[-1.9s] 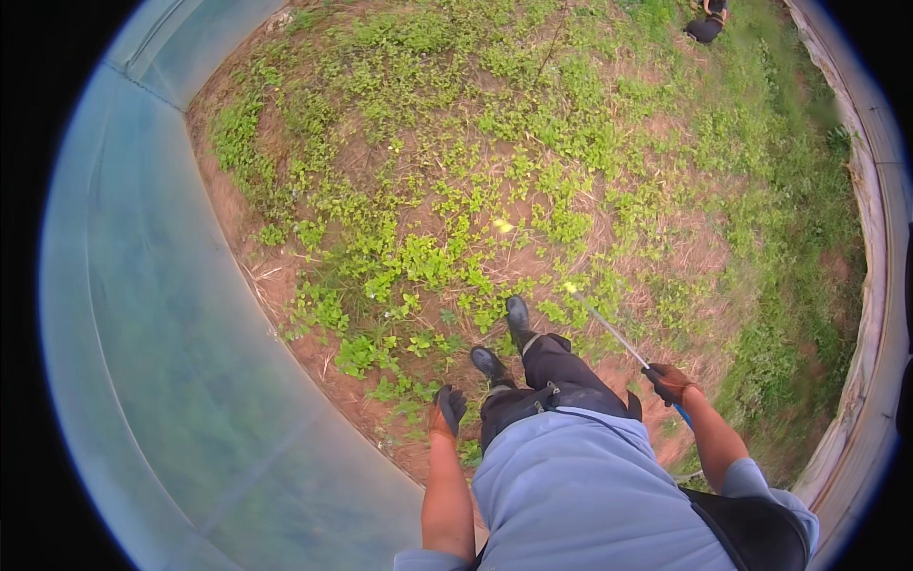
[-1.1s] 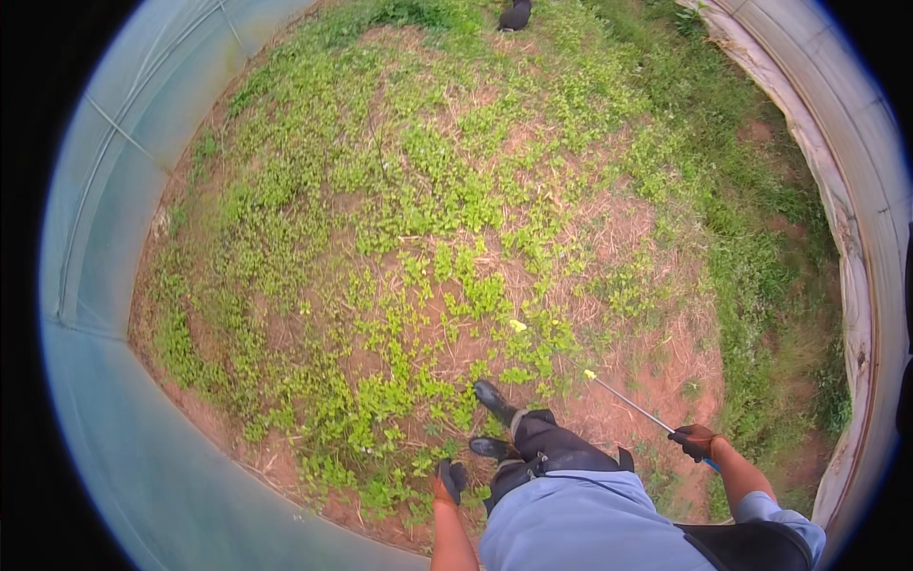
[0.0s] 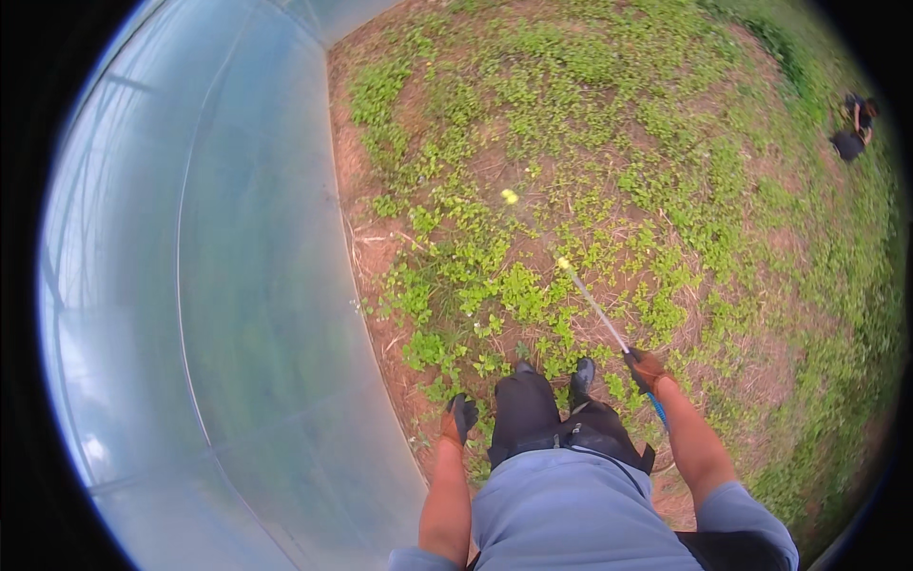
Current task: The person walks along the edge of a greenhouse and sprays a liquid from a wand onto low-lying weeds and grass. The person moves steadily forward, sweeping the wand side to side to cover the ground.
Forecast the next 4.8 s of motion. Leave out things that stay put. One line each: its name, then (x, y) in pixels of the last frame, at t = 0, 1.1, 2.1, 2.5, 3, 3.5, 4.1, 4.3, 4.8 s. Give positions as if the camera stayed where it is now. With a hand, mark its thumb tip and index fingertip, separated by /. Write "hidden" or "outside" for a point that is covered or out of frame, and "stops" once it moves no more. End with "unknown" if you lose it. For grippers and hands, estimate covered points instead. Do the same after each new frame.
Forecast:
metal spray wand with yellow nozzles and blue handle: (578, 283) (415, 185) (417, 139) (477, 87) (453, 93) (399, 97) (364, 58) (345, 59) (405, 39)
left hand: (461, 396)/(466, 395) (419, 331)/(429, 335) (362, 242)/(372, 246) (336, 199)/(346, 202) (344, 175)/(352, 182) (325, 145)/(332, 154) stops
right hand: (627, 357)/(624, 353) (482, 196)/(487, 197) (471, 125)/(478, 131) (483, 124)/(491, 136) (458, 126)/(467, 135) (431, 106)/(437, 113) (385, 63)/(392, 66) (369, 60)/(376, 64) (407, 62)/(413, 68)

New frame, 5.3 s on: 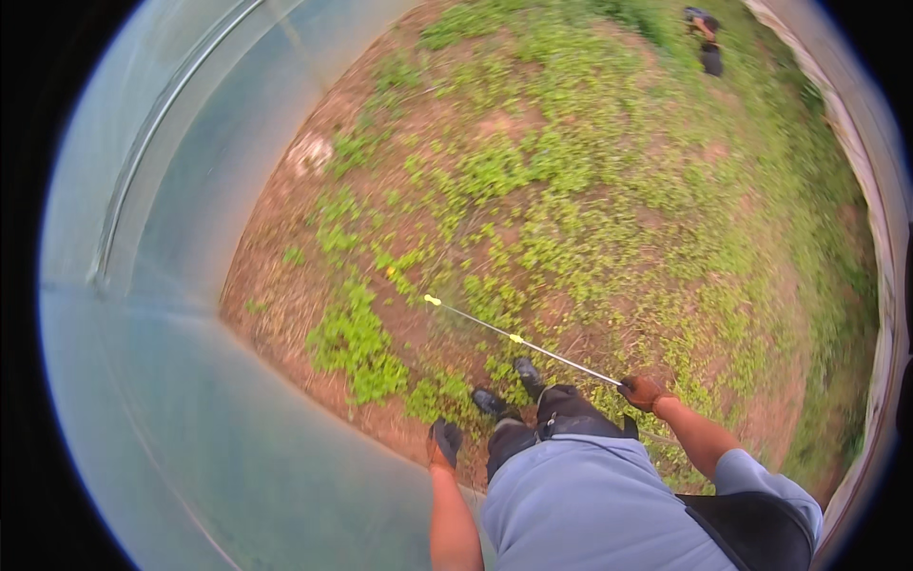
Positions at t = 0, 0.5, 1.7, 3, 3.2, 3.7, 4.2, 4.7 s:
metal spray wand with yellow nozzles and blue handle: (534, 347) (613, 261) (339, 292) (344, 208) (379, 155) (304, 213) (325, 149) (341, 256)
left hand: (438, 422)/(445, 421) (444, 398)/(448, 398) (369, 406)/(377, 404) (345, 366)/(355, 367) (326, 337)/(336, 340) (319, 347)/(329, 351) (310, 364)/(322, 365) (318, 332)/(329, 336)
right hand: (619, 388)/(624, 389) (631, 359)/(632, 348) (422, 289)/(415, 283) (416, 206)/(408, 202) (430, 191)/(426, 184) (365, 222)/(362, 219) (365, 180)/(365, 173) (404, 275)/(406, 270)

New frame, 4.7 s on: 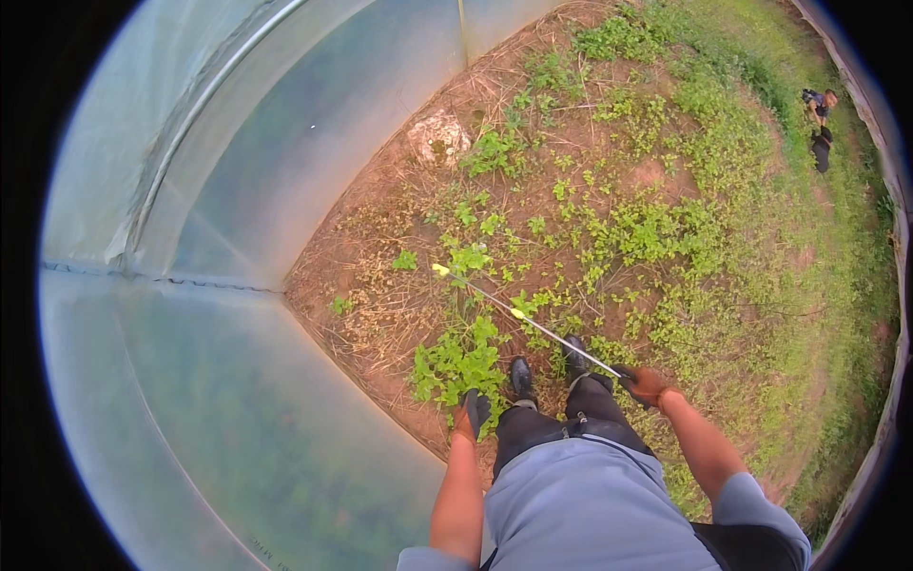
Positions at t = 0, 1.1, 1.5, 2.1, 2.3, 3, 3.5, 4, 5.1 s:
metal spray wand with yellow nozzles and blue handle: (536, 325) (611, 259) (682, 348) (696, 429) (692, 503) (764, 312) (759, 235) (752, 196) (683, 97)
left hand: (471, 391)/(475, 391) (471, 400)/(477, 402) (513, 379)/(511, 385) (622, 352)/(610, 352) (637, 354)/(626, 354) (654, 259)/(639, 264) (609, 256)/(611, 267) (637, 209)/(626, 222) (622, 149)/(619, 163)
right hand: (622, 381)/(616, 370) (648, 343)/(648, 334) (686, 425)/(687, 416) (662, 503)/(658, 502) (646, 533)/(639, 531) (739, 371)/(735, 368) (767, 300)/(763, 296) (766, 258)/(764, 251) (733, 142)/(725, 138)

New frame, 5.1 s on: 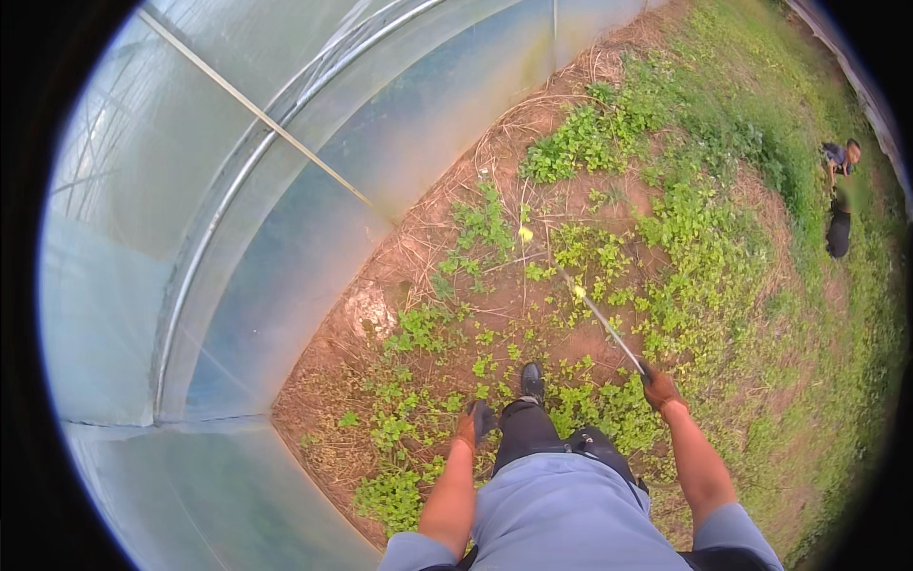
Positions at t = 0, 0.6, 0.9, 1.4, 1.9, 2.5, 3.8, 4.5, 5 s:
metal spray wand with yellow nozzles and blue handle: (592, 307) (553, 251) (508, 303) (540, 253) (682, 313) (728, 285) (743, 387) (764, 356) (734, 475)
left hand: (480, 399)/(486, 403) (469, 381)/(479, 388) (468, 388)/(478, 394) (465, 385)/(473, 390) (490, 339)/(493, 346) (579, 242)/(574, 253) (709, 212)/(698, 218) (735, 217)/(723, 222) (746, 218)/(733, 223)
right hand: (644, 376)/(641, 364) (618, 321)/(613, 307) (592, 342)/(584, 329) (611, 313)/(607, 300) (692, 394)/(694, 384) (718, 374)/(719, 369) (705, 394)/(691, 400) (733, 397)/(723, 403) (702, 449)/(696, 445)

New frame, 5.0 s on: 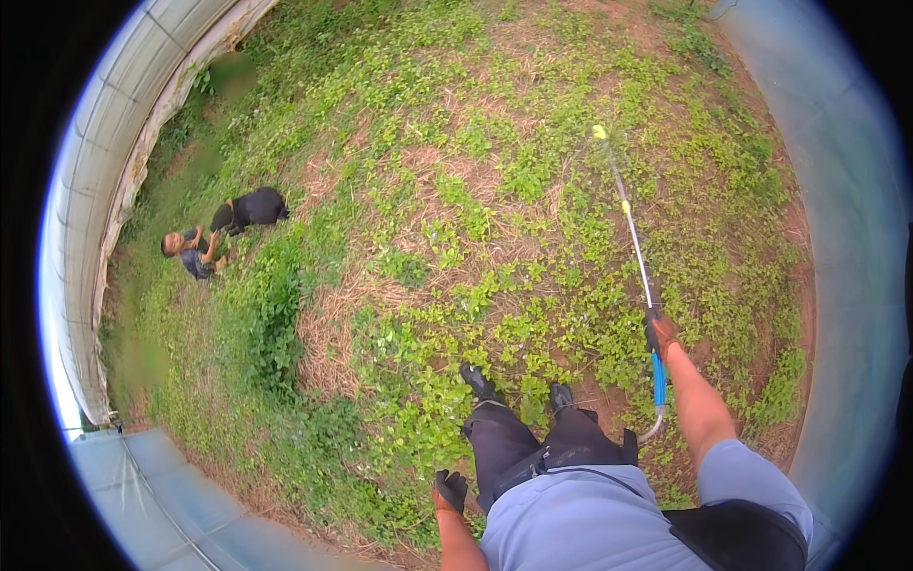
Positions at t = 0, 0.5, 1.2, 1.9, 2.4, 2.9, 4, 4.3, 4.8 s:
metal spray wand with yellow nozzles and blue handle: (632, 227) (462, 291) (494, 168) (611, 150) (499, 191) (555, 130) (411, 72) (476, 70) (400, 63)
left hand: (438, 471)/(448, 467) (389, 381)/(398, 380) (387, 347)/(389, 347) (368, 278)/(377, 285) (375, 207)/(382, 216) (361, 274)/(363, 274) (330, 175)/(339, 184) (317, 142)/(325, 152) (325, 124)/(331, 132)
right hand: (648, 312)/(645, 317) (544, 337)/(551, 339) (542, 231)/(546, 240) (608, 211)/(605, 219) (540, 252)/(546, 265) (560, 192)/(560, 204) (449, 89)/(452, 92) (493, 99)/(497, 103) (436, 69)/(439, 72)

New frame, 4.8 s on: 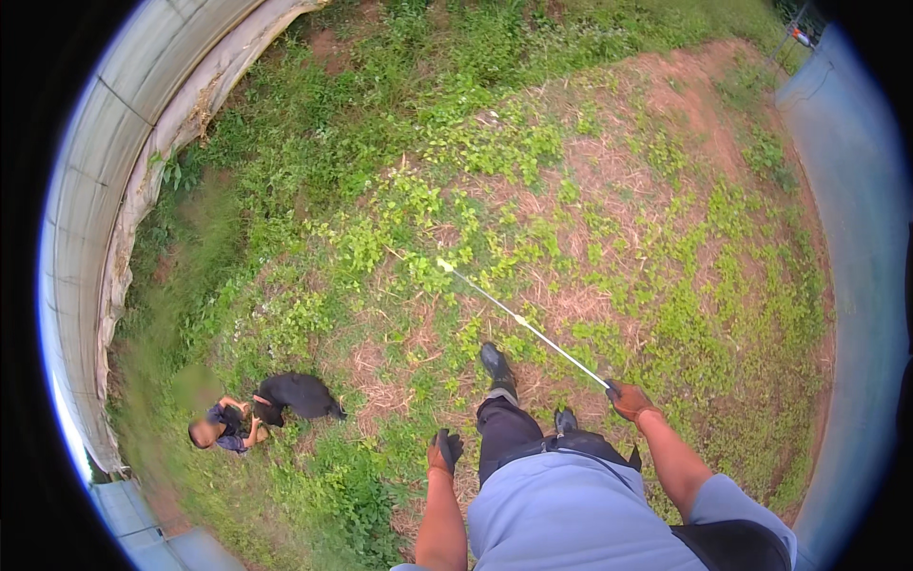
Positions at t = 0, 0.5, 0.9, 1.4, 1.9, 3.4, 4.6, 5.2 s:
metal spray wand with yellow nozzles and blue handle: (536, 333) (529, 213) (436, 203) (407, 165) (535, 128) (345, 203) (349, 421) (373, 482)
left hand: (443, 431)/(449, 431) (422, 382)/(433, 385) (412, 397)/(421, 397) (390, 343)/(402, 347) (385, 320)/(396, 325) (397, 389)/(409, 386) (449, 428)/(459, 419) (473, 422)/(480, 409)
right hand: (609, 390)/(607, 380) (581, 287)/(581, 280) (501, 248)/(504, 245) (470, 186)/(467, 181) (566, 180)/(567, 174) (404, 192)/(404, 192) (343, 361)/(349, 359) (347, 420)/(353, 420)

